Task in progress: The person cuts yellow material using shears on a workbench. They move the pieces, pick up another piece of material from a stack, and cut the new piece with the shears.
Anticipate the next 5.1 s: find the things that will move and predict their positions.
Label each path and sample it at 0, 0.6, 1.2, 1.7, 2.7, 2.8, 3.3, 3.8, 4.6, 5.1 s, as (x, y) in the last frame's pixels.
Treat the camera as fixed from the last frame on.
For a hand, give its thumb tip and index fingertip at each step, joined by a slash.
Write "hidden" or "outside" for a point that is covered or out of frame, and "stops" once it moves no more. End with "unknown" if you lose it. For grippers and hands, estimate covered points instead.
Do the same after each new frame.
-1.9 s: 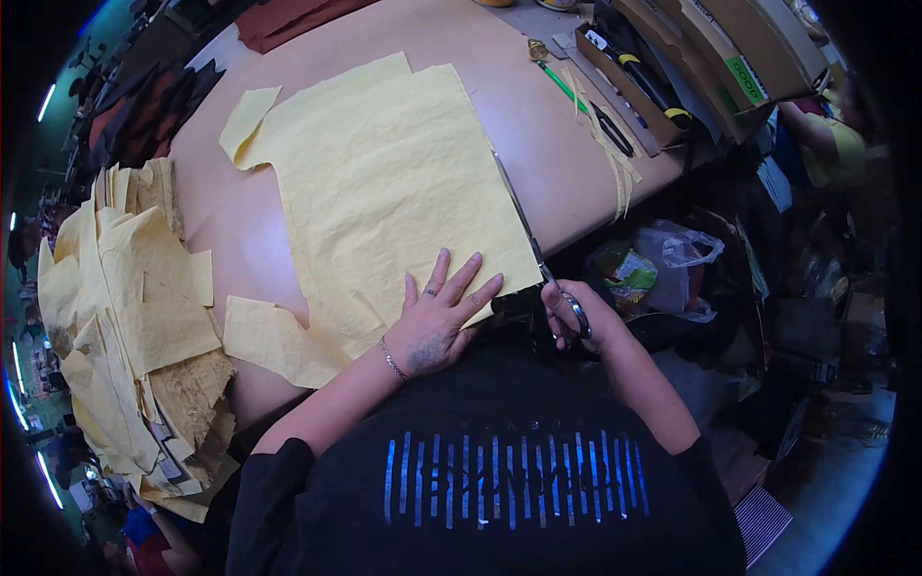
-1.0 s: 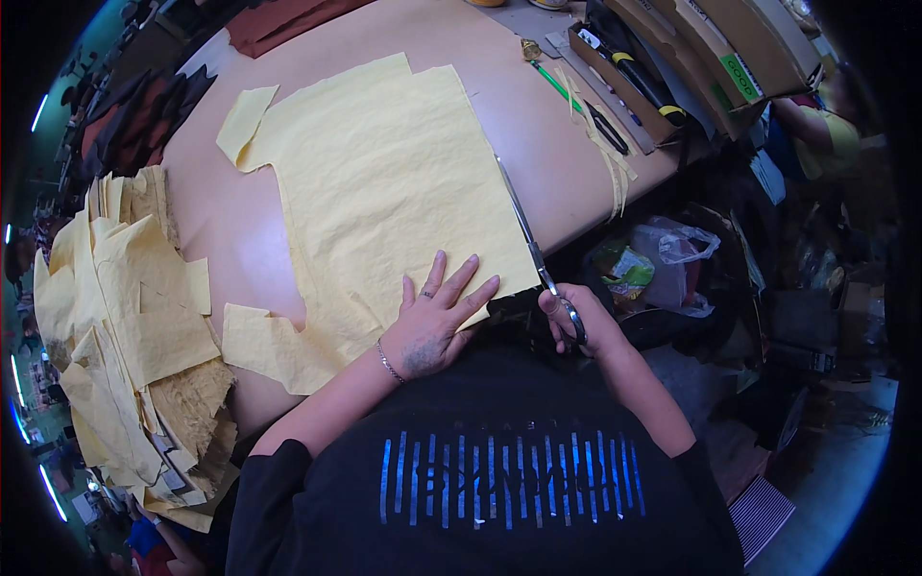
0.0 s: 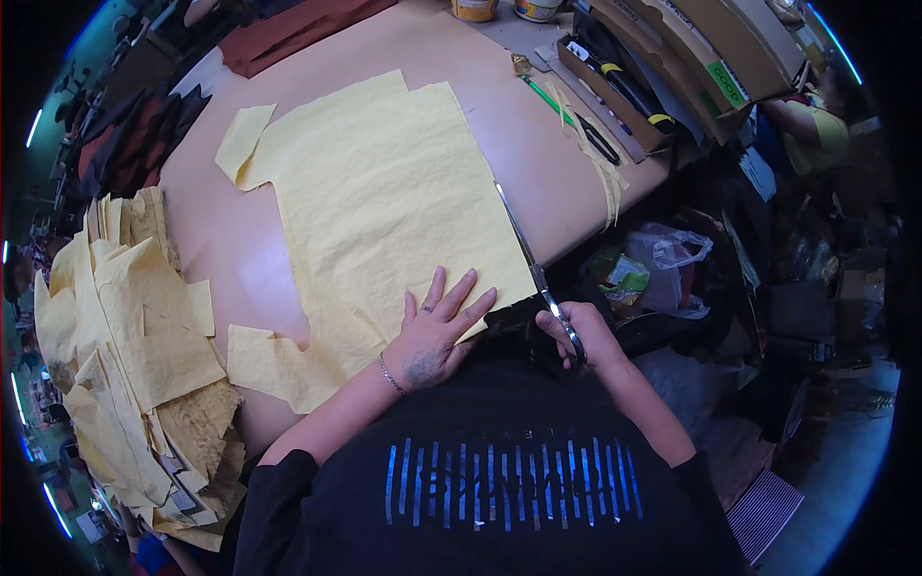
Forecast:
large metal shears: (540, 281) (532, 262) (528, 262) (530, 268) (526, 252) (527, 252) (523, 237) (525, 236) (521, 215) (527, 228)
right hand: (534, 315)/(554, 338) (535, 290)/(543, 317) (528, 284)/(539, 314) (528, 293)/(538, 321) (524, 273)/(538, 306) (524, 276)/(538, 309) (524, 253)/(530, 294) (525, 253)/(529, 293) (520, 226)/(513, 269) (517, 243)/(523, 282)

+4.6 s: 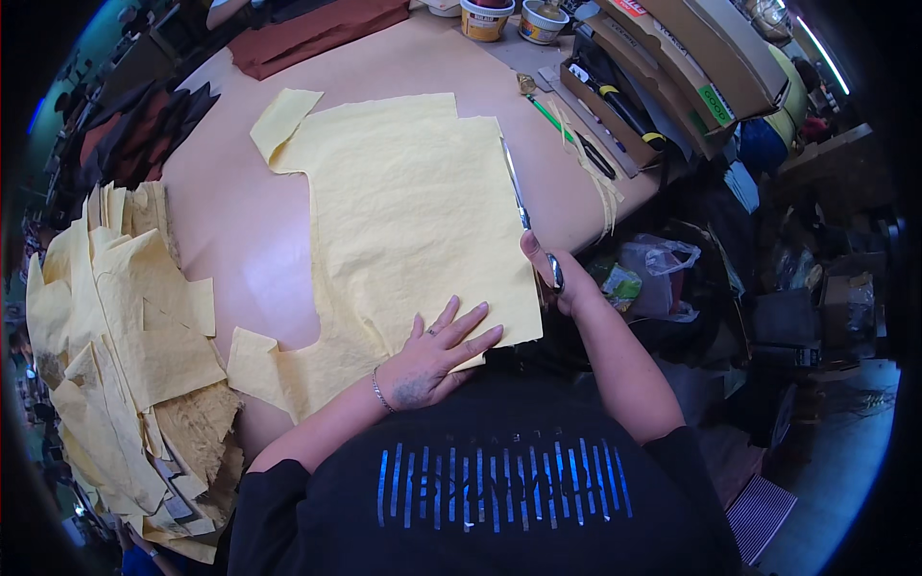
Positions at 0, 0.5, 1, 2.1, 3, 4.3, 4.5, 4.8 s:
large metal shears: (526, 223) (532, 236) (530, 212) (534, 201) (570, 165) (439, 232) (495, 216) (492, 229)
yellow bag-shaped fabric piece: hidden hidden (419, 252) hidden (424, 252) (367, 219) (375, 223) (359, 230)
right hand: (527, 233)/(517, 275) (523, 249)/(526, 287) (529, 221)/(517, 248) (529, 209)/(523, 252) (543, 182)/(553, 208) (457, 277)/(480, 258) (493, 263)/(515, 244) (496, 270)/(520, 240)

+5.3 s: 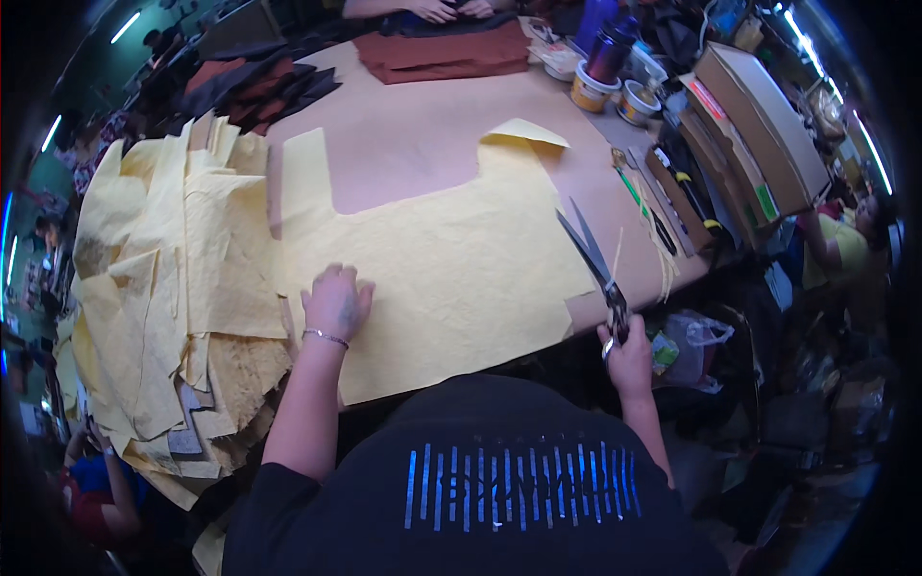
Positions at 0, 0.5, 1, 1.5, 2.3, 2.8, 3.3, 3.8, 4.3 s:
large metal shears: (612, 294) (588, 252) (598, 273) (602, 271) (629, 361) (610, 323) (611, 330) (611, 316) (610, 317)
yellow bag-shaped fabric piece: (439, 285) (459, 273) (455, 260) (449, 253) (464, 259) (460, 266) (465, 265) stops
left hand: (374, 284)/(360, 273) (502, 166)/(512, 153) (494, 182)/(492, 152) (545, 310)/(538, 257) (557, 287)/(562, 279) (555, 289)/(562, 282) (554, 289)/(562, 282) (560, 300)/(567, 292) (562, 303)/(569, 296)
right hand: (600, 332)/(621, 317) (600, 280)/(616, 255) (605, 294)/(618, 269) (608, 303)/(624, 284) (647, 399)/(643, 409) (621, 353)/(614, 375) (615, 359)/(618, 380) (622, 346)/(617, 369) (620, 347)/(619, 370)

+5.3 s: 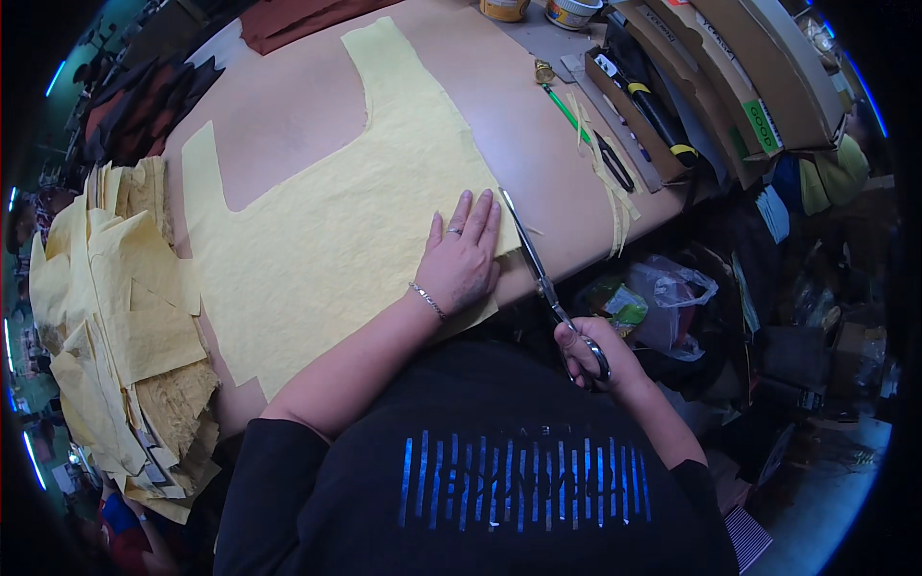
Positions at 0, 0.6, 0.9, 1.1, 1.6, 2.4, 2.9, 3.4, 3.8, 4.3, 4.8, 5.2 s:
large metal shears: (547, 288) (535, 268) (534, 274) (534, 276) (533, 274) (533, 274) (529, 244) (527, 259) (526, 251) (536, 231) (538, 238) (542, 205)
yellow bag-shaped fabric piece: (357, 245) (366, 241) (367, 239) (367, 239) (368, 239) (370, 244) (370, 248) (368, 248) (370, 250) (377, 254) stops
left hand: (493, 261)/(493, 203) (490, 277)/(510, 231) unknown
right hand: (556, 329)/(565, 357) (554, 306)/(547, 332) (547, 315)/(543, 337) (543, 318)/(546, 341) (540, 311)/(544, 337) (529, 306)/(540, 335) (532, 271)/(525, 313) (518, 286)/(516, 320) (523, 276)/(515, 317) (531, 252)/(521, 298) (530, 250)/(525, 295) (539, 215)/(526, 251)

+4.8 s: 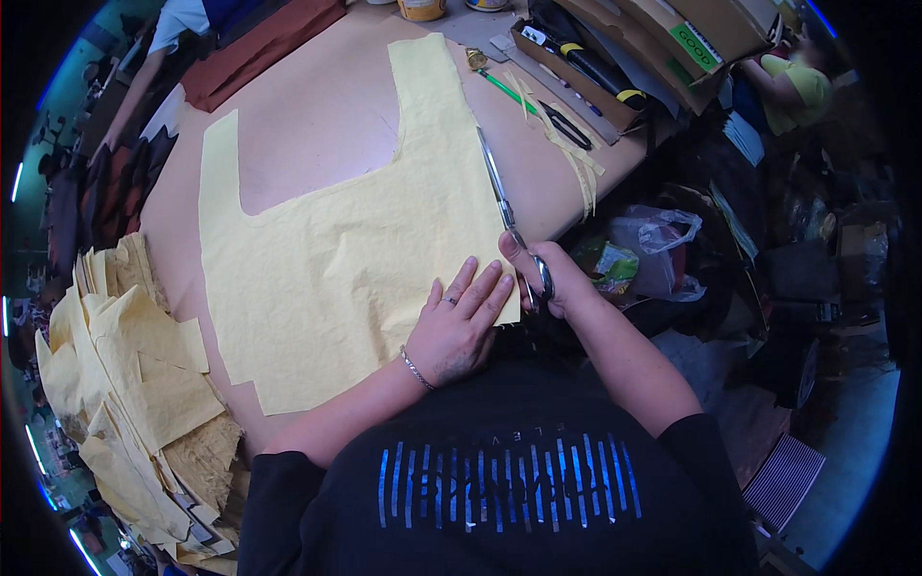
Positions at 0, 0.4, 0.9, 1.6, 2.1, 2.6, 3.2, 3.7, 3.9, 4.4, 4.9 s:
large metal shears: (507, 217) (504, 185) (506, 192) (508, 183) (506, 182) (502, 163) (498, 168) (430, 213) (407, 220) (384, 212) (440, 295)
yellow bag-shaped fabric piece: (359, 269) (360, 271) (362, 274) (360, 271) (361, 274) (362, 276) (367, 281) (354, 334) (343, 340) (345, 345) (326, 355)
right hand: (501, 230)/(510, 276) (502, 194)/(502, 234) (498, 202)/(510, 252) (508, 194)/(515, 247) (502, 193)/(517, 243) (497, 171)/(510, 225) (492, 175)/(511, 218) (423, 244)/(479, 253) (404, 257)/(462, 262) (382, 242)/(431, 257) (434, 342)/(480, 353)

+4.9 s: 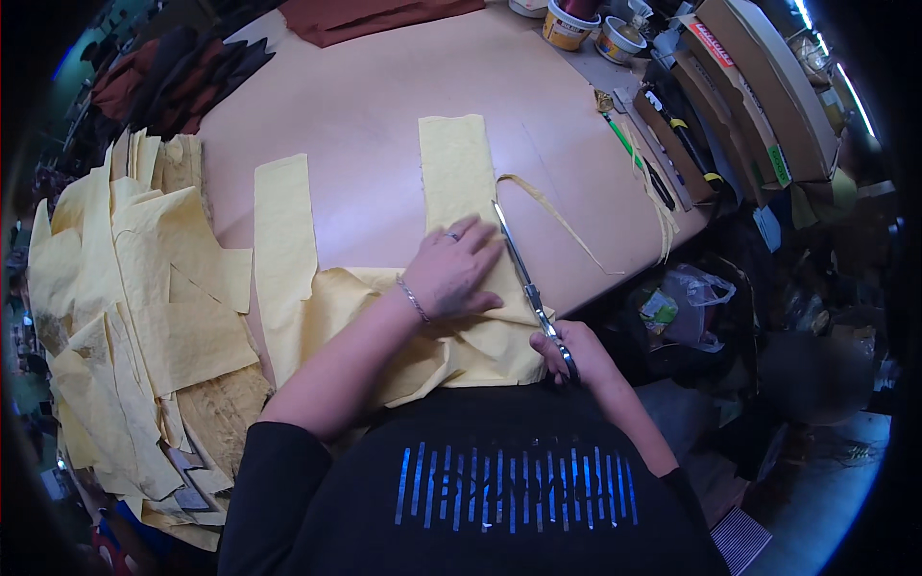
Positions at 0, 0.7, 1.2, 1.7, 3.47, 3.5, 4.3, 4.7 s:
large metal shears: (533, 297) (544, 283) (553, 287) (572, 294) (556, 293) stops
left hand: (493, 291)/(496, 249) (495, 258)/(488, 251) (506, 287)/(495, 269) (511, 282)/(510, 240) (511, 284)/(521, 244) stops
right hand: (523, 338)/(551, 357) (552, 318)/(569, 344) (578, 324)/(576, 351) (596, 332)/(589, 353) (578, 329)/(572, 352) (578, 329)/(571, 351) (578, 328)/(572, 351) (573, 336)/(574, 354)

